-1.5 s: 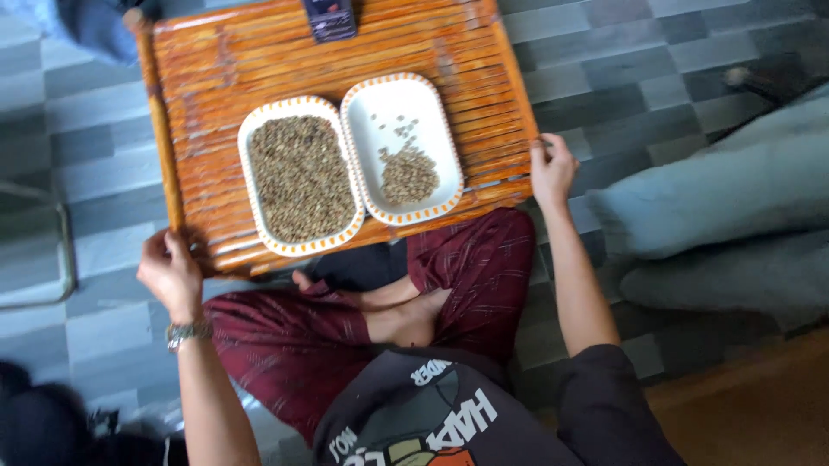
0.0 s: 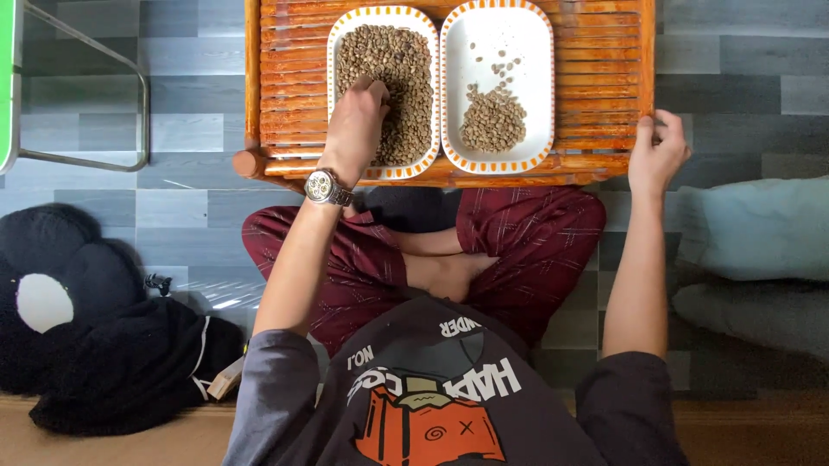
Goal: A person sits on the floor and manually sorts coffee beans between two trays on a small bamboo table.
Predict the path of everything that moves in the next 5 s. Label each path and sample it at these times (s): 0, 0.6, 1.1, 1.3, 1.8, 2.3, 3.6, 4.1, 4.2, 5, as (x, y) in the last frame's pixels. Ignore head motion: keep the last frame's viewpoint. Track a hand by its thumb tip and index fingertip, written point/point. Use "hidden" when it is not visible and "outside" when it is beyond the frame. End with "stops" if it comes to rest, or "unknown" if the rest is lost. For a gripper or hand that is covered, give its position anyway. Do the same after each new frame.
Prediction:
left hand: (381, 106)/(383, 97) (404, 195)/(411, 199) (427, 274)/(420, 272) (429, 269)/(424, 269) (425, 268)/(425, 266) (436, 262)/(445, 258) (433, 277)/(430, 284) (443, 269)/(437, 255) (441, 270)/(437, 252) (441, 266)/(444, 250)
right hand: (646, 119)/(652, 111) (496, 207)/(486, 210) (431, 269)/(432, 264) (430, 268)/(433, 263) (426, 265)/(424, 260) (460, 247)/(462, 241) (439, 272)/(448, 271) (493, 196)/(497, 204) (515, 151)/(521, 159) (442, 269)/(447, 267)

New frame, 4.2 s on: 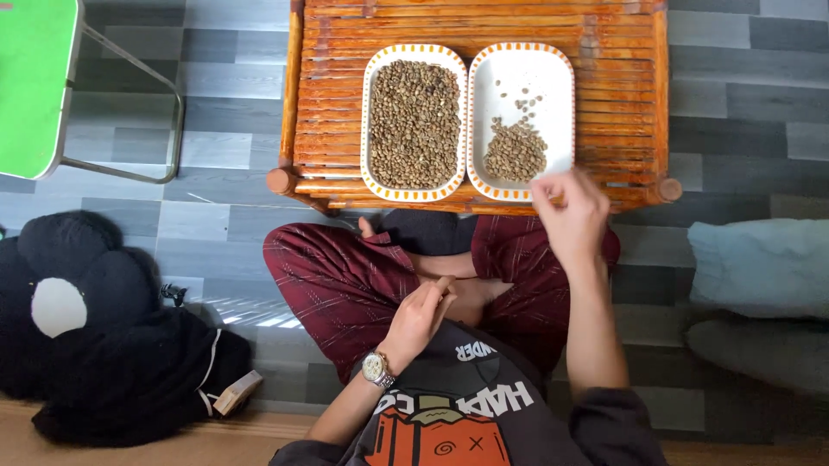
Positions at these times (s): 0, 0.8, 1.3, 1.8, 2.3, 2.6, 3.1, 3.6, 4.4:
left hand: (456, 296)/(453, 277) (457, 291)/(460, 276) (446, 254)/(444, 250) (390, 123)/(393, 109) (387, 115)/(389, 112) (376, 122)/(386, 114) (422, 190)/(428, 187) (457, 230)/(459, 225) (454, 235)/(452, 233)
right hand: (533, 185)/(540, 192) (455, 294)/(460, 293) (473, 266)/(474, 265) (523, 202)/(528, 194) (518, 190)/(524, 183) (510, 183)/(516, 178) (472, 207)/(475, 208) (462, 224)/(460, 226) (490, 199)/(499, 197)

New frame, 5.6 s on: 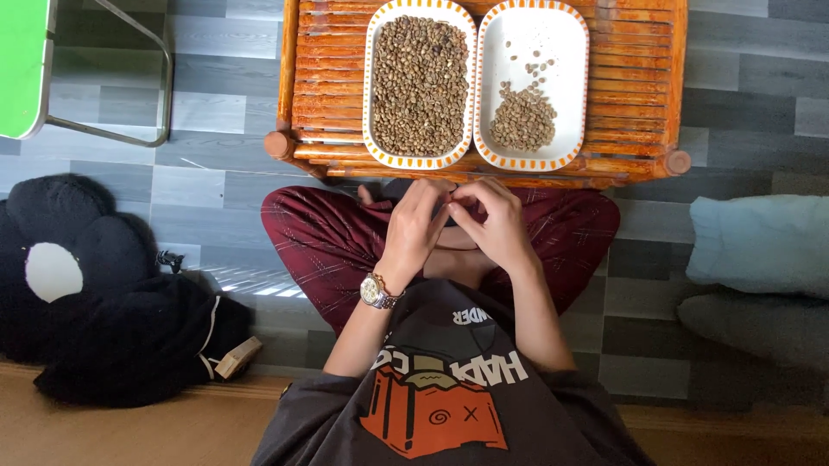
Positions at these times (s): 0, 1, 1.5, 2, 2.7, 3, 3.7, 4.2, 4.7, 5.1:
small pinch of coffee beans: hidden hidden hidden hidden (457, 151) (456, 152) (424, 138) (439, 151) (441, 153) (445, 156)
left hand: (452, 199)/(456, 184) (387, 110)/(387, 97) (409, 100)/(414, 91) (408, 103)/(412, 98) (452, 152)/(460, 148) (453, 155)/(456, 151) (417, 140)/(414, 131) (435, 153)/(435, 144) (438, 156)/(438, 148) (442, 156)/(443, 150)
right hand: (449, 205)/(452, 198) (533, 109)/(547, 97) (517, 121)/(522, 113) (514, 123)/(521, 118) (450, 158)/(454, 157) (453, 151)/(453, 156) (437, 133)/(439, 125) (445, 149)/(442, 147) (514, 117)/(521, 104) (447, 157)/(447, 156)

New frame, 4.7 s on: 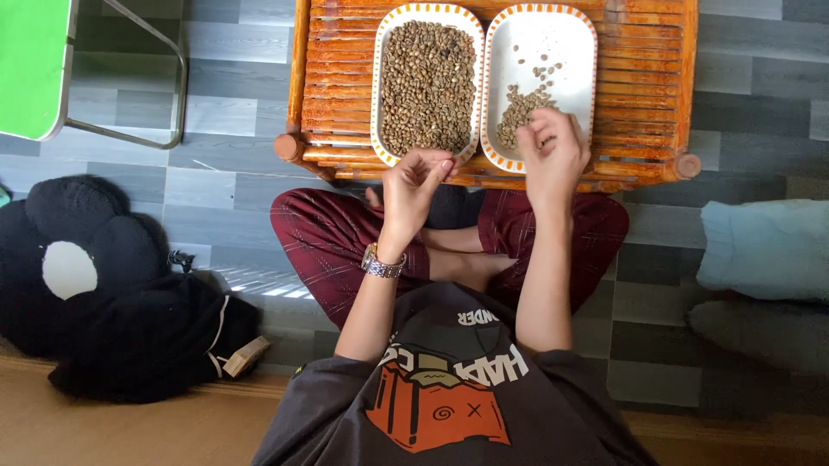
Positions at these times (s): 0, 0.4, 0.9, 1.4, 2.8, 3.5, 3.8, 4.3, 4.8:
small pinch of coffee beans: (452, 159) (456, 163) (459, 165) (468, 170) hidden hidden hidden hidden hidden
left hand: (449, 162)/(449, 155) (453, 163)/(454, 157) (455, 164)/(458, 164) (472, 175)/(468, 173) (412, 79)/(417, 75) (414, 77)/(421, 80) (448, 105)/(447, 109) (464, 166)/(463, 160) (461, 173)/(461, 169)
right hand: (525, 125)/(532, 112) (458, 163)/(458, 163) (489, 155)/(490, 158) (469, 164)/(473, 167) (529, 137)/(535, 132) (520, 147)/(524, 145) (496, 155)/(510, 141) (471, 170)/(472, 169) (525, 138)/(530, 135)

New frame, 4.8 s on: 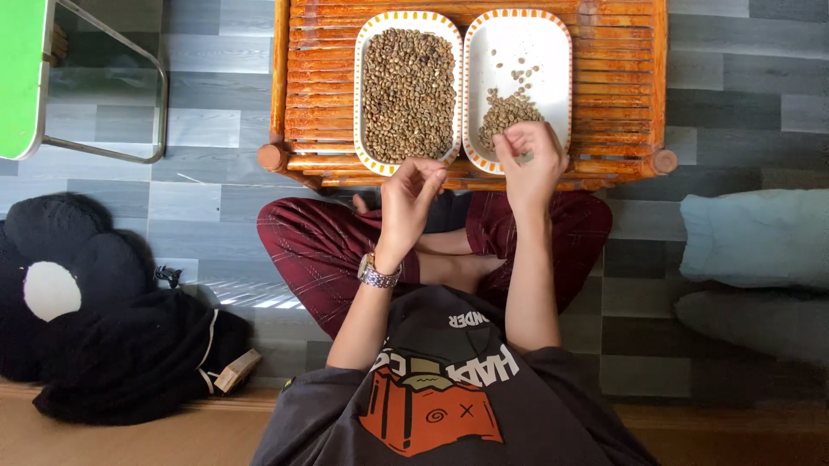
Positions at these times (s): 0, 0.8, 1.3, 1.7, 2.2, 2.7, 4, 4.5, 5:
small pinch of coffee beans: hidden hidden hidden hidden hidden hidden hidden (459, 128) (426, 178)
left hand: (442, 171)/(442, 167) (457, 183)/(446, 180) (447, 175)/(441, 173) (441, 175)/(434, 162) (443, 179)/(442, 166) (420, 164)/(421, 178) (396, 80)/(406, 70) (450, 129)/(452, 134) (417, 180)/(421, 183)
right hand: (502, 134)/(507, 131) (452, 178)/(453, 177) (518, 128)/(520, 117) (442, 184)/(444, 175) (452, 173)/(450, 173) (518, 133)/(517, 134) (520, 147)/(526, 139) (472, 142)/(469, 139) (432, 182)/(434, 185)

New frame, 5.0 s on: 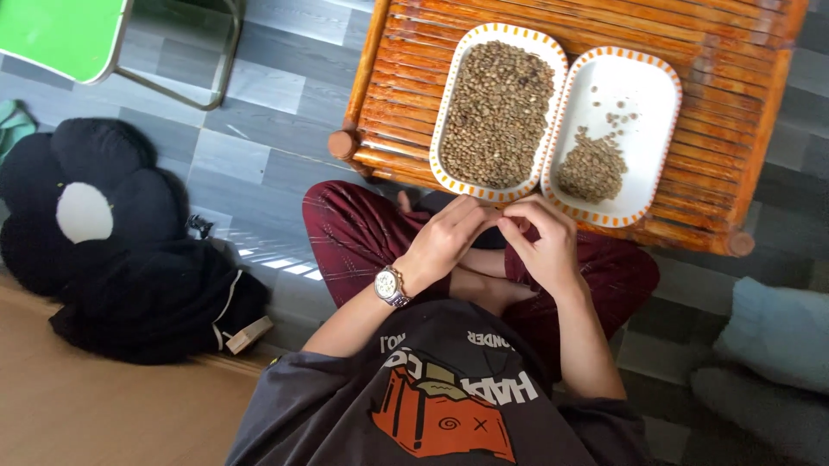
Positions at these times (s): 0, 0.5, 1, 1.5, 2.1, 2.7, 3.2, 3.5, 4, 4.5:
small pinch of coffee beans: (500, 214) (525, 217) (549, 219) hidden hidden hidden hidden hidden hidden hidden
small pinch of coffee beans: hidden hidden hidden hidden hidden hidden hidden (580, 186) (602, 198) hidden
left hand: (497, 217)/(498, 219) (510, 229)/(509, 228) (552, 225)/(549, 219) (565, 206)/(563, 201) (507, 125)/(507, 115) (471, 104)/(480, 103) (476, 104)/(490, 100) (566, 187)/(573, 184) (602, 208)/(598, 208) (602, 170)/(597, 175)
right hand: (500, 216)/(501, 219) (590, 189)/(605, 181) (548, 220)/(551, 217) (587, 203)/(589, 202) (597, 180)/(616, 178) (600, 205)/(607, 208) (591, 210)/(597, 211) (586, 201)/(582, 194) (596, 206)/(593, 200) (613, 186)/(616, 181)

